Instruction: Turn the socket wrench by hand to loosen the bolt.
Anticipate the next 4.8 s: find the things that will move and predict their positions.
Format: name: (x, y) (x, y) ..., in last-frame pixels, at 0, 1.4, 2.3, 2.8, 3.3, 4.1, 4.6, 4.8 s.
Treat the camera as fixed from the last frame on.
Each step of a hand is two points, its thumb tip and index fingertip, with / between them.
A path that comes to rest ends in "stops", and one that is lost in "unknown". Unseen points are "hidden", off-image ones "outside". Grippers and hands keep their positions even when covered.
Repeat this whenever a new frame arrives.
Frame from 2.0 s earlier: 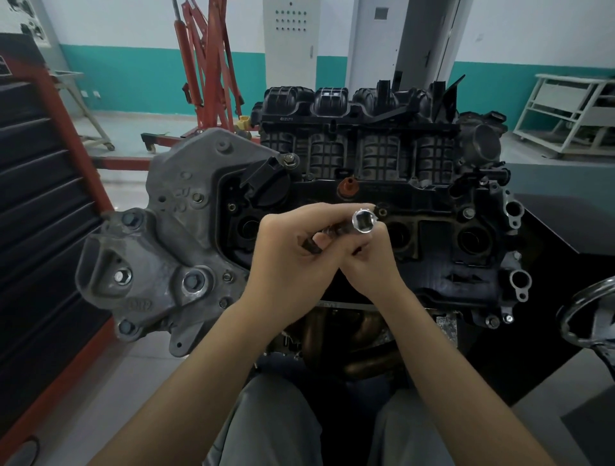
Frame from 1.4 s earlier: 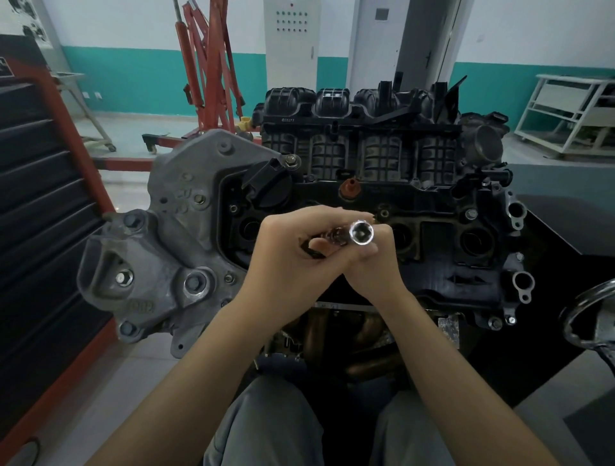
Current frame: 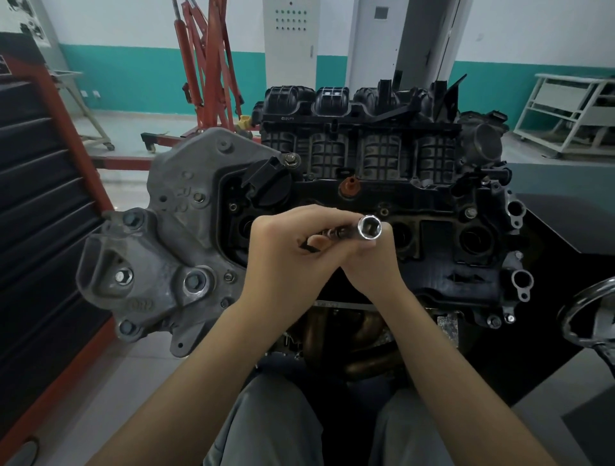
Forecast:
left hand: (364, 237)/(366, 213) (363, 238)/(366, 208) (366, 238)/(370, 215) (360, 233)/(366, 212) (363, 236)/(373, 208) (368, 240)/(370, 219) (367, 235)/(373, 212) (367, 241)/(379, 209)
right hand: (315, 234)/(310, 217) (319, 233)/(314, 230) (318, 238)/(317, 236) (318, 229)/(314, 220) (313, 234)/(311, 224) (321, 240)/(315, 245) (314, 235)/(314, 228) (313, 236)/(315, 235)

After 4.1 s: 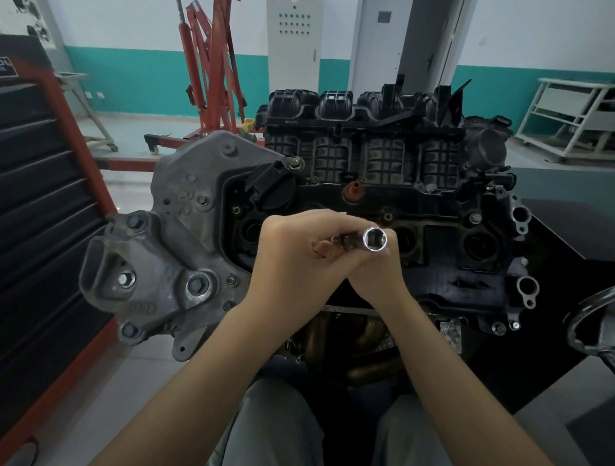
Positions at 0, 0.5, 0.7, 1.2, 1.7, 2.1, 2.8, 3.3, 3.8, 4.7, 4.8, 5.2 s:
left hand: (373, 245)/(375, 224) (372, 241)/(378, 217) (372, 246)/(385, 214) (374, 247)/(383, 217) (376, 247)/(376, 216) (376, 251)/(379, 216) (366, 243)/(378, 218) (367, 243)/(381, 214) (365, 243)/(378, 211) (369, 249)/(388, 219) (373, 252)/(385, 222) (373, 256)/(385, 223)
right hand: (324, 245)/(319, 249) (318, 239)/(318, 232) (316, 241)/(320, 240) (315, 235)/(315, 228) (321, 242)/(333, 234) (315, 239)/(319, 224) (327, 234)/(314, 230) (324, 237)/(317, 229) (320, 237)/(314, 235) (327, 235)/(316, 230) (321, 239)/(317, 235) (319, 242)/(316, 239)

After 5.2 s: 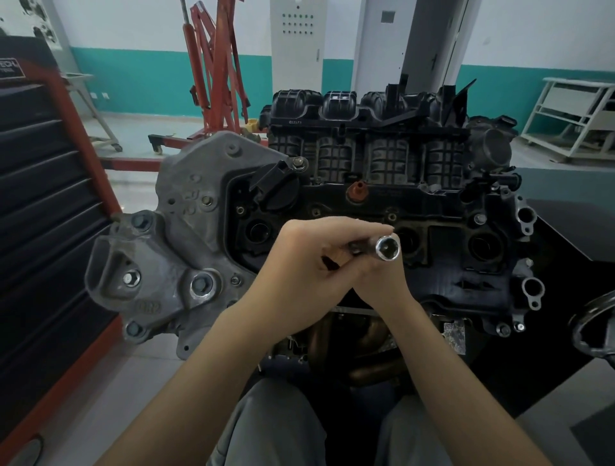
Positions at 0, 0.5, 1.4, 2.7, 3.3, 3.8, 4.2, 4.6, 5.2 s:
chrome socket wrench extension bar: (372, 247) (364, 248) (369, 245) (357, 239) (355, 245) (359, 237) (361, 237) (359, 241) (355, 233)
left hand: (377, 257)/(389, 224) (372, 255)/(382, 224) (371, 253)/(381, 223) (372, 248)/(381, 214) (374, 249)/(373, 223) (373, 241)/(377, 219) (374, 244)/(377, 222) (375, 249)/(373, 223) (370, 239)/(375, 210)
right hand: (322, 242)/(320, 240) (322, 237)/(317, 237) (325, 236)/(320, 241) (327, 238)/(324, 229) (325, 240)/(322, 231) (322, 237)/(320, 229) (319, 241)/(323, 228) (320, 241)/(321, 224) (325, 237)/(327, 225)

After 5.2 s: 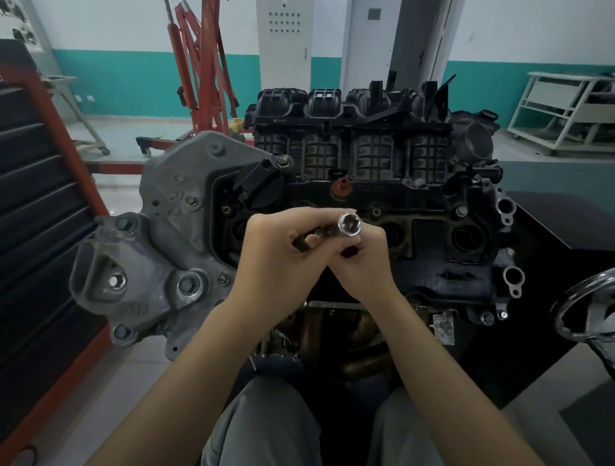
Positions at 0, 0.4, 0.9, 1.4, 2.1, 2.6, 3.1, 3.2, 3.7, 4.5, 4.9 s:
chrome socket wrench extension bar: (338, 228) (344, 234) (335, 233) (345, 233) (343, 242) (340, 241) (345, 238) (346, 239) (341, 238) stops
left hand: (352, 233)/(355, 204) (354, 240)/(361, 218) (354, 239)/(354, 203) (349, 238)/(360, 206) (349, 244)/(355, 217) (344, 243)/(350, 219) (350, 241)/(357, 218) (350, 243)/(361, 214) (347, 242)/(358, 214) (350, 240)/(359, 213) (348, 240)/(355, 219)
right hand: (310, 234)/(312, 222) (312, 233)/(309, 227) (309, 236)/(305, 225) (311, 234)/(307, 229) (306, 238)/(304, 226) (315, 239)/(309, 235) (315, 235)/(308, 228) (316, 234)/(305, 227) (312, 235)/(306, 228) (314, 233)/(309, 229) (313, 234)/(309, 224)

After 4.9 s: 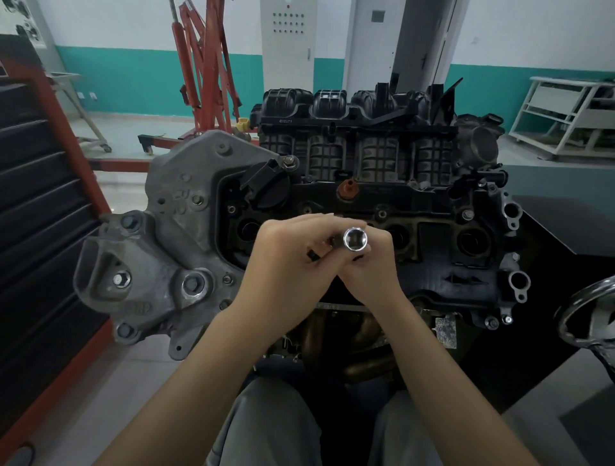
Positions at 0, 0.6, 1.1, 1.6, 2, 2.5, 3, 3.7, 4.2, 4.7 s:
chrome socket wrench extension bar: (345, 240) (346, 240) (343, 237) (344, 240) (344, 244) (344, 243) (359, 239) (354, 236) (341, 238) (343, 233)
left hand: (356, 242)/(363, 221) (357, 246)/(367, 217) (365, 254)/(363, 223) (356, 244)/(357, 220) (358, 252)/(355, 218) (352, 248)/(356, 221) (357, 240)/(360, 221) (358, 247)/(362, 216) (358, 244)/(360, 214) (355, 239)/(359, 215)

